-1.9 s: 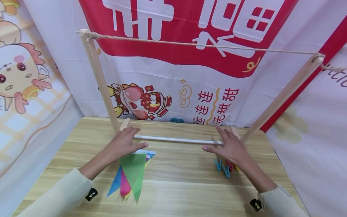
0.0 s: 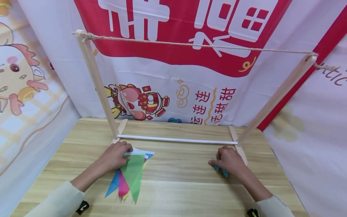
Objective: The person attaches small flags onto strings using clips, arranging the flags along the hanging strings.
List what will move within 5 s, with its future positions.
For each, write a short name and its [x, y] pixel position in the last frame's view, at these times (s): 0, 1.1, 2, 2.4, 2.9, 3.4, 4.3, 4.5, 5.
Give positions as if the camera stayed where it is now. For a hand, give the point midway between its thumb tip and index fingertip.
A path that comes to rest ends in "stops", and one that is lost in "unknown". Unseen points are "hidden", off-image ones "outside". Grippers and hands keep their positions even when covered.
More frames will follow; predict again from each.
green triangular flag: [133, 170] [133, 170] [137, 167] [140, 163] [139, 157] [139, 151] [138, 133] [139, 129] [138, 122]
blue plastic clip: [217, 168] [217, 168] [211, 163] [211, 158] [209, 150] [211, 147] [210, 141] [208, 137] [208, 132]
left hand: [129, 155] [128, 156] [129, 154] [132, 149] [133, 141] [132, 136] [130, 121] [128, 116] [126, 109]
right hand: [211, 160] [212, 161] [202, 157] [203, 150] [203, 143] [204, 138] [204, 131] [204, 128] [203, 124]

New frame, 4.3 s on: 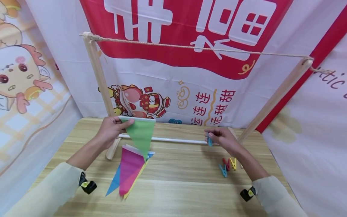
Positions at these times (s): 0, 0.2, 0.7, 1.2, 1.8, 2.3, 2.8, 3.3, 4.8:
green triangular flag: [140, 133] [141, 128] [141, 121] [139, 117] [139, 111] [140, 103] [141, 98] [138, 92] [138, 80]
blue plastic clip: [210, 140] [209, 137] [209, 132] [208, 126] [202, 114] [195, 102] [183, 93] [174, 83] [150, 56]
left hand: [132, 120] [131, 116] [129, 109] [127, 104] [125, 97] [126, 89] [124, 83] [121, 76] [120, 62]
right hand: [204, 132] [204, 129] [203, 125] [202, 118] [197, 107] [189, 95] [177, 86] [168, 76] [142, 45]

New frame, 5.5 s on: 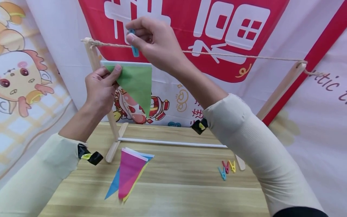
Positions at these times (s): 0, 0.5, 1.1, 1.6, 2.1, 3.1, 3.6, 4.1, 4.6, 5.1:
green triangular flag: [136, 82] [137, 80] [137, 73] [138, 70] [135, 69] [134, 66] stops
blue plastic clip: [134, 45] [127, 39] [125, 36] [125, 36] [125, 42] [125, 42] [125, 42] stops
left hand: [118, 64] [120, 62] [117, 54] [119, 50] [118, 49] [117, 46] [117, 47] [117, 53] [119, 62] [122, 70]
right hand: [126, 35] [117, 30] [118, 24] [118, 23] [116, 28] [117, 32] [121, 30] [131, 32] [131, 37] [133, 49]

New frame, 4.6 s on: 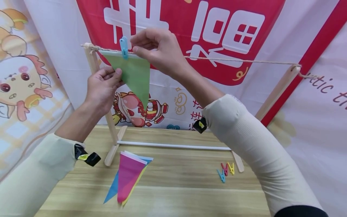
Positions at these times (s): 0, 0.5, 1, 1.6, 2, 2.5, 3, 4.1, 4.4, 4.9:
left hand: [119, 68] [122, 76] [123, 81] [123, 87] [125, 90] [127, 93] [130, 98] [132, 109] [130, 113] [131, 119]
right hand: [130, 46] [133, 58] [136, 67] [147, 80] [153, 86] [165, 97] [174, 105] [192, 113] [195, 117] [197, 124]

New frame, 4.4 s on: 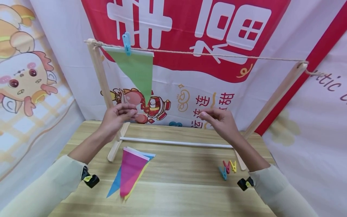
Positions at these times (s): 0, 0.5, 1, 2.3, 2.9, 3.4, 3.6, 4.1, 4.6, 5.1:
left hand: [133, 110] [134, 116] [136, 123] [132, 140] [135, 145] [135, 148] [135, 149] [134, 152] stops
right hand: [198, 114] [200, 122] [204, 129] [209, 143] [212, 151] [216, 161] [216, 164] [216, 170] [213, 168] [207, 164]

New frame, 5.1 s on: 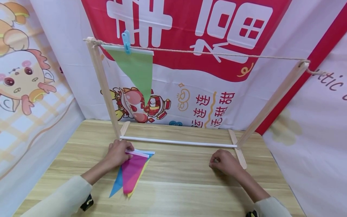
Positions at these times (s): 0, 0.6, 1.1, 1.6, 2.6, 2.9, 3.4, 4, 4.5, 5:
pink triangular flag: [132, 168] [131, 169] [135, 166] [144, 167] [154, 156] [156, 150] [156, 143] [157, 140] [157, 136] [157, 131]
blue plastic clip: hidden hidden [210, 160] [212, 159] [215, 159] [215, 158] [215, 154] [215, 149] [216, 144] [216, 138]
left hand: [132, 153] [130, 155] [129, 153] [135, 151] [141, 143] [142, 138] [143, 132] [143, 127] [141, 123] [142, 118]
right hand: [207, 164] [203, 162] [204, 160] [206, 157] [207, 153] [207, 151] [207, 148] [206, 142] [206, 137] [206, 132]

